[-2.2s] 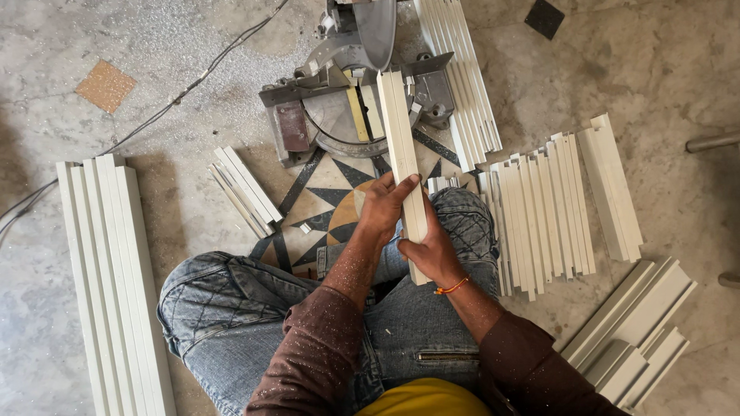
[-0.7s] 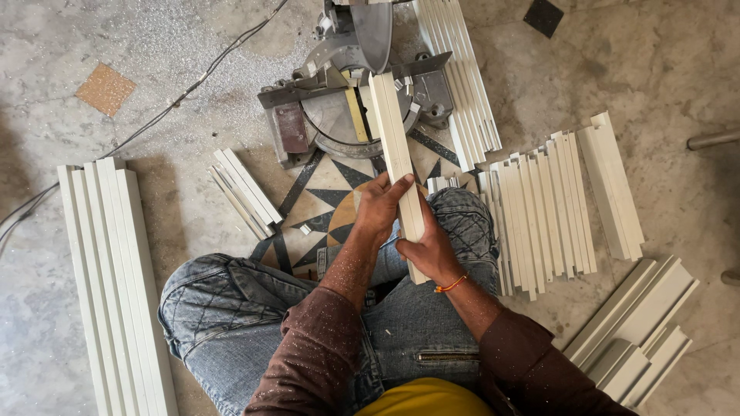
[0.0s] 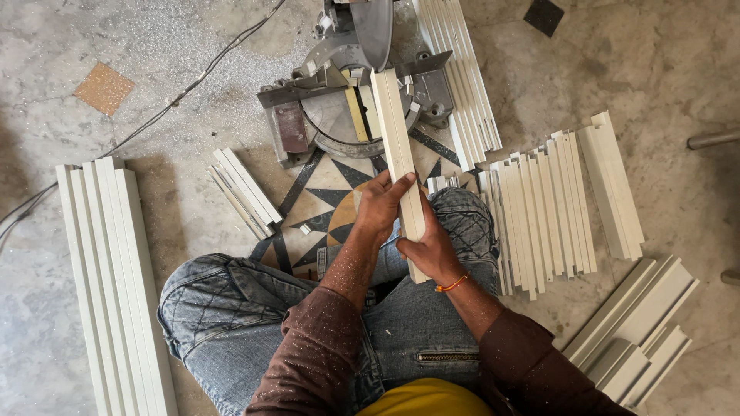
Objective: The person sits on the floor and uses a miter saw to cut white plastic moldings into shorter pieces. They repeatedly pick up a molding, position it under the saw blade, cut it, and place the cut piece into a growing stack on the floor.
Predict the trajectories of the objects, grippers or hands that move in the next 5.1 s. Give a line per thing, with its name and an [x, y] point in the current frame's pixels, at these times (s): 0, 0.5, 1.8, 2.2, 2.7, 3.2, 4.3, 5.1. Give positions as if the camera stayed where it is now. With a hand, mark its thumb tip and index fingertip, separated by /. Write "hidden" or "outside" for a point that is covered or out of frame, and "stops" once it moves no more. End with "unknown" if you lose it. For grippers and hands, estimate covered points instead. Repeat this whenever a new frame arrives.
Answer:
white grooved plastic molding: [400, 176] [399, 176] [382, 194] [391, 191] [398, 181] [396, 174] stops
left hand: [411, 176]/[412, 176] [411, 176]/[413, 176] [383, 187]/[387, 196] [401, 188]/[399, 194] [412, 188]/[408, 190] [411, 182]/[407, 183] stops
right hand: [401, 243]/[413, 182] [400, 242]/[412, 182] [416, 247]/[402, 219] [394, 259]/[411, 208] [406, 253]/[416, 202] [405, 246]/[418, 194] stops

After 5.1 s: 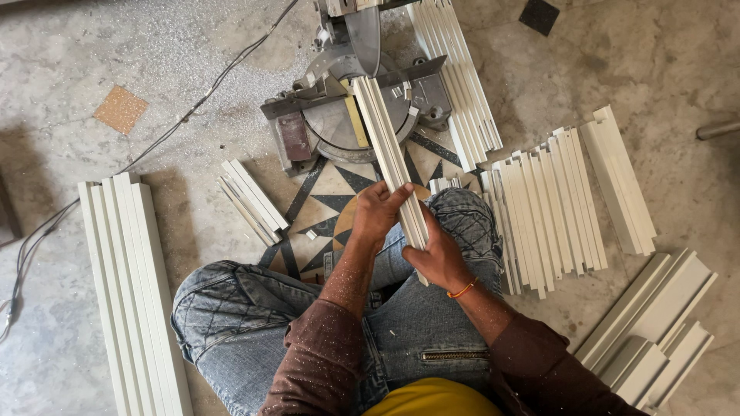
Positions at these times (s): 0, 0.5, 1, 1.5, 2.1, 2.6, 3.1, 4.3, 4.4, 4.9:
white grooved plastic molding: [393, 180] [397, 178] [395, 177] [394, 178] [407, 191] [406, 184] stops
left hand: [410, 185]/[407, 191] [414, 185]/[410, 188] [412, 183]/[407, 186] [411, 182]/[407, 186] [421, 197]/[418, 200] [421, 189]/[418, 192] stops
right hand: [407, 252]/[416, 199] [409, 248]/[418, 198] [408, 248]/[418, 196] [408, 248]/[416, 197] [418, 262]/[428, 209] [418, 255]/[427, 202] [417, 253]/[428, 201] [415, 251]/[424, 198] stops

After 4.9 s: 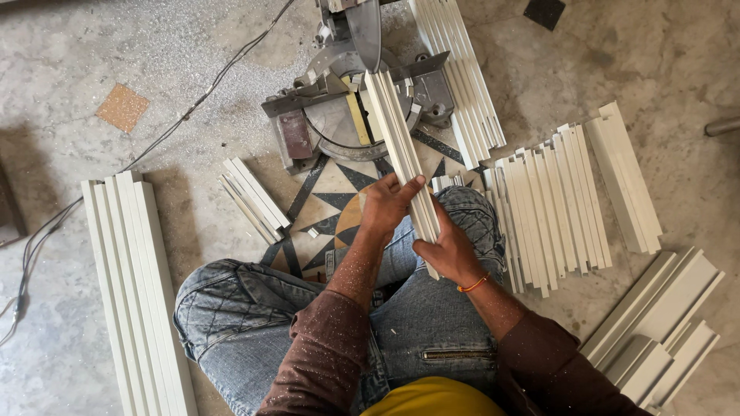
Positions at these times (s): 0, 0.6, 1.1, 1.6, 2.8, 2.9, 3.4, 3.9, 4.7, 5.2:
white grooved plastic molding: [405, 174] [406, 174] [431, 201] [549, 225] [629, 210] [621, 197] stops
white plastic molding: [634, 171] [634, 171] [634, 171] [634, 171] [634, 171] [634, 171] [634, 171] [637, 170] [661, 194] [577, 197]
white plastic molding: [619, 184] [619, 184] [619, 184] [619, 184] [619, 184] [619, 184] [619, 184] [626, 175] [656, 190] [582, 195]
left hand: [421, 179]/[418, 182] [422, 178]/[418, 182] [439, 202]/[444, 204] [537, 235]/[537, 228] [543, 285]/[546, 261] [542, 284]/[544, 262] [541, 282]/[543, 260] [545, 278]/[546, 257] [535, 275]/[538, 258] [538, 278]/[542, 258]
right hand: [417, 245]/[425, 191] [420, 244]/[427, 191] [435, 263]/[456, 208] [546, 288]/[518, 278] [628, 262]/[646, 245] [620, 249]/[633, 233] [635, 255]/[672, 250] [635, 239]/[685, 223] [626, 236]/[647, 244] [535, 259]/[586, 251]

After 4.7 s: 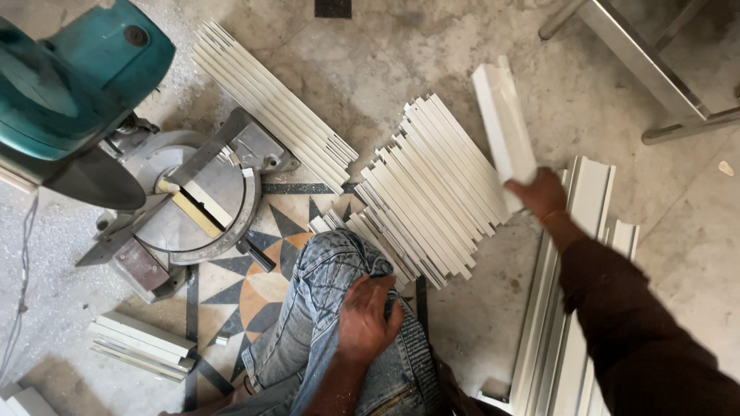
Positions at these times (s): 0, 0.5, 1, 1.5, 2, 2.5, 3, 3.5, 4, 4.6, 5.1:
white plastic molding: [517, 131] [439, 174] [439, 185] [443, 181] [444, 204] [447, 197] [302, 290] [263, 315] [263, 312] [261, 272] [264, 267]
white plastic molding: [498, 139] [420, 189] [417, 207] [419, 206] [410, 214] stops
left hand: [395, 302]/[391, 283] [396, 306]/[391, 285] [391, 318]/[385, 294] [391, 321]/[386, 298] [393, 321]/[388, 298] [388, 317]/[375, 282] [294, 294]/[306, 279] [247, 313]/[268, 304] [244, 309]/[264, 300] [245, 277]/[258, 268] [254, 273]/[264, 266]
right hand: [504, 186]/[531, 180] [431, 251]/[471, 221] [433, 262]/[454, 262] [438, 257]/[454, 256] [453, 302]/[474, 300] [450, 289]/[470, 267] [353, 376]/[352, 331] [309, 406]/[309, 344] [309, 409]/[305, 342] [281, 335]/[275, 283] [279, 330]/[279, 280]

